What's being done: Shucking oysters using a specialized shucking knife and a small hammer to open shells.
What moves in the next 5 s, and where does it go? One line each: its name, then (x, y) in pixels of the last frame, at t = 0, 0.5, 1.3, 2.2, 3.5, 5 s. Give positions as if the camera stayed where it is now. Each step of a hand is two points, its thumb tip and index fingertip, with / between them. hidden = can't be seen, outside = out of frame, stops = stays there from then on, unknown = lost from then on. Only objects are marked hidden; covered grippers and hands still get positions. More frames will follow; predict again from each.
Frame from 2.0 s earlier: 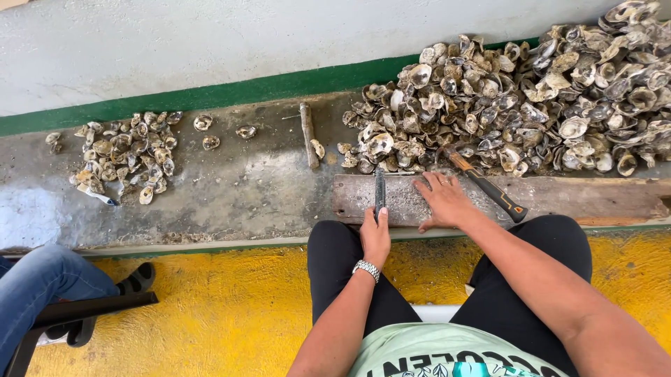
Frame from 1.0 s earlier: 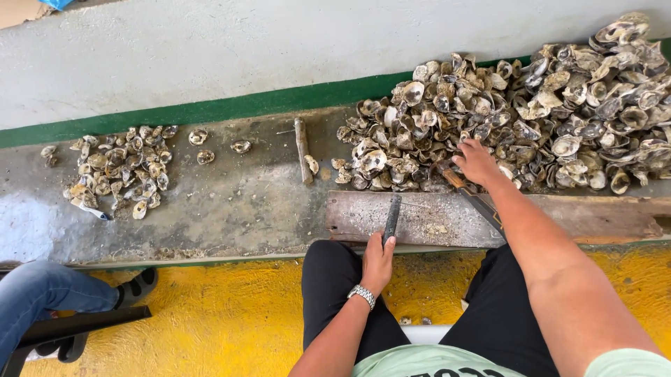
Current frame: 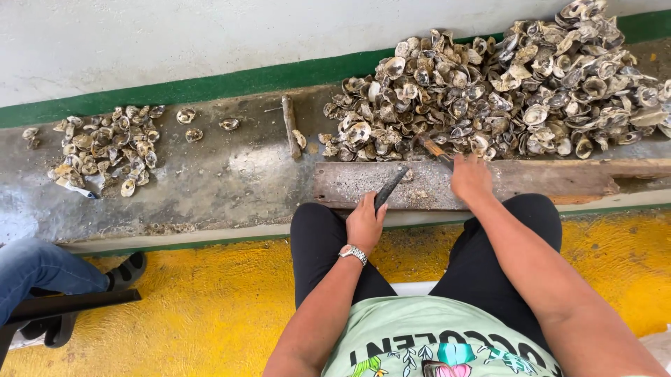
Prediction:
dark-handled shucking tool: (388, 188) (398, 183) (400, 186) (400, 184) (381, 184) (363, 190)
orange and black hammer: (445, 158) (459, 188) (446, 203) (440, 204) (449, 162) (414, 154)
left hand: (385, 205)/(375, 194) (390, 204)/(383, 188) (394, 205)/(384, 186) (393, 205)/(383, 187) (382, 199)/(371, 186) (371, 204)/(365, 210)
right hand: (455, 173)/(458, 159) (456, 212)/(459, 199) (450, 236)/(458, 210) (442, 244)/(446, 219) (464, 179)/(457, 161) (435, 172)/(436, 156)

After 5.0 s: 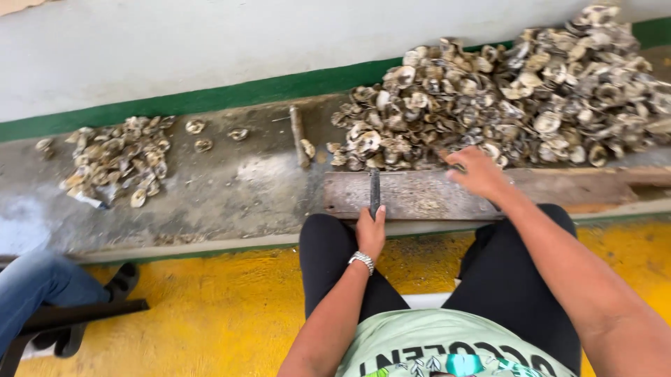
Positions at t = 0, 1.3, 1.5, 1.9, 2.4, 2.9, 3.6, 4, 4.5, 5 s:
dark-handled shucking tool: (374, 193) (373, 195) (374, 192) (383, 196) (399, 199) (386, 192) (379, 194) (392, 199) (387, 196) (379, 193)
orange and black hammer: (457, 167) (457, 167) (457, 167) (457, 167) (457, 167) (457, 167) (448, 186) (466, 233) (454, 238) (442, 238)
wooden plank: (493, 195) (453, 191) stops
dark oyster shell: hidden hidden hidden hidden (461, 122) (417, 156) (404, 187) stops
left hand: (382, 207)/(375, 212) (384, 209)/(377, 218) (385, 206)/(380, 214) (391, 209)/(385, 218) (406, 215)/(396, 222) (393, 210)/(382, 213) (380, 211)/(367, 199) (387, 216)/(378, 204) (383, 216)/(374, 203) (377, 213)/(364, 198)
right hand: (447, 175)/(449, 159) (540, 160)/(567, 149) (512, 134)/(509, 133) (457, 130)/(454, 118) (460, 133)/(460, 126) (420, 155)/(416, 151) (436, 176)/(440, 175) (454, 217)/(447, 207) (437, 222)/(435, 224) (432, 226)/(427, 224)

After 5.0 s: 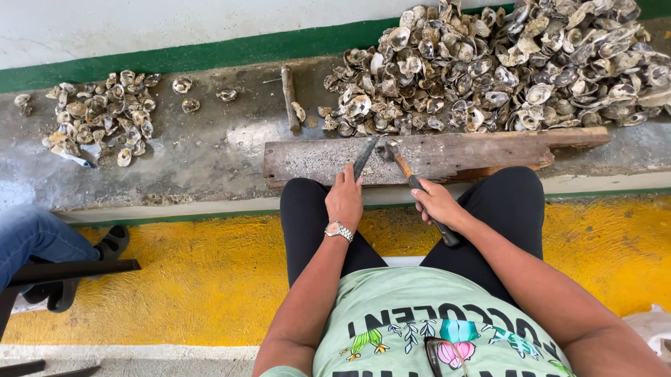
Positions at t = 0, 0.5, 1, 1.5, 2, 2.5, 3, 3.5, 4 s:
orange and black hammer: (414, 183) (410, 185) (396, 180) (391, 179) (389, 180) (392, 181) (390, 181) (390, 184) (407, 173)
right hand: (414, 193)/(410, 191) (414, 192)/(409, 189) (408, 187)/(403, 178) (409, 187)/(405, 181) (410, 190)/(404, 180) (410, 190)/(407, 176) (410, 188)/(406, 179) (411, 192)/(409, 176) (420, 178)/(419, 167)

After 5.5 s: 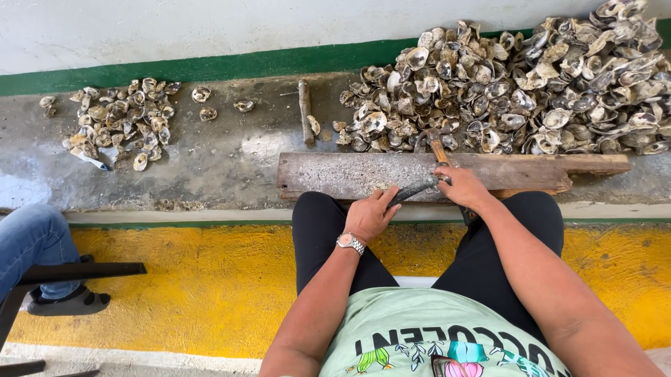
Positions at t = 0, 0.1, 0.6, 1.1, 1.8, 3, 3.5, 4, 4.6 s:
dark-handled shucking tool: (411, 192) (407, 184) (409, 184) (406, 183) (377, 179) (378, 177) (377, 178) (377, 177) (367, 172)
dark oyster shell: (441, 180) (440, 173) (439, 172) (436, 172) (426, 178) hidden hidden hidden hidden
left hand: (399, 206)/(396, 187) (397, 201)/(392, 185) (398, 202)/(393, 184) (398, 201)/(392, 182) (379, 194)/(369, 186) (380, 191)/(375, 189) (379, 191)/(374, 187) (379, 190)/(373, 186) (371, 187)/(364, 181)
right hand: (440, 182)/(434, 172) (436, 180)/(432, 168) (433, 177)/(433, 166) (430, 175)/(431, 164) (431, 174)/(431, 161) (478, 128)/(474, 126) (463, 142)/(461, 140) (443, 149)/(444, 147) (436, 143)/(432, 134)

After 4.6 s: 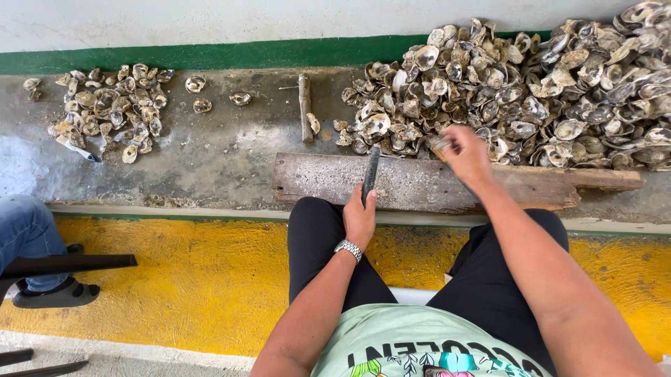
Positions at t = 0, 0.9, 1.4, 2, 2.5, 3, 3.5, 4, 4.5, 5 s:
dark-handled shucking tool: (370, 175) (396, 189) (410, 193) (398, 184) stops
orange and black hammer: (447, 158) (454, 174) (463, 198) (464, 210) (462, 210) (454, 210) (445, 214) stops
white-gray oyster shell: (438, 143) (413, 183) stops
left hand: (374, 191)/(366, 184) (390, 206)/(383, 190) (396, 211)/(392, 194) (390, 203)/(382, 186) stops
right hand: (445, 147)/(442, 137) (454, 185)/(462, 173) (452, 202)/(453, 205) (454, 220)/(453, 220) (451, 222)/(450, 219) (446, 224)/(449, 223) (443, 231)/(443, 221) (446, 232)/(447, 221) (442, 235)/(443, 221) (442, 236)/(444, 219)

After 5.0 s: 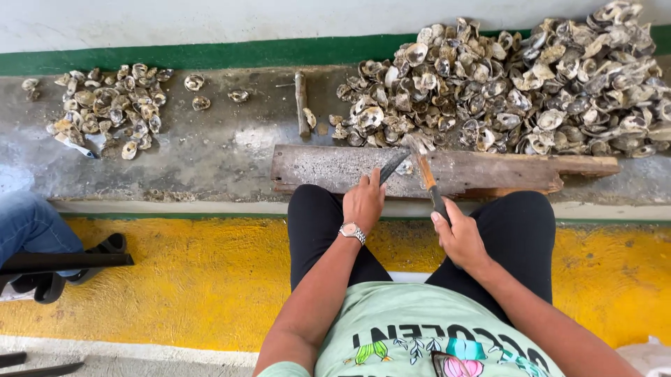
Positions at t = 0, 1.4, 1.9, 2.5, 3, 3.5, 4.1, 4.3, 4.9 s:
dark-handled shucking tool: (391, 165) (391, 166) (389, 165) (387, 167) (395, 173) (398, 175) (395, 174) (403, 178) (382, 167)
orange and black hammer: (433, 192) (429, 192) (429, 191) (452, 162) (440, 150) stops
white-gray oyster shell: (405, 167) (405, 167) (405, 167) (405, 167) (417, 164) (423, 168) (425, 170) (430, 167) (431, 167)
right hand: (432, 215)/(434, 200) (429, 214)/(431, 201) (429, 215)/(429, 200) (451, 175)/(462, 164) (421, 168)/(426, 155) (429, 168)/(426, 162) (433, 169)/(429, 159) (432, 169)/(429, 157) (437, 164)/(434, 155)

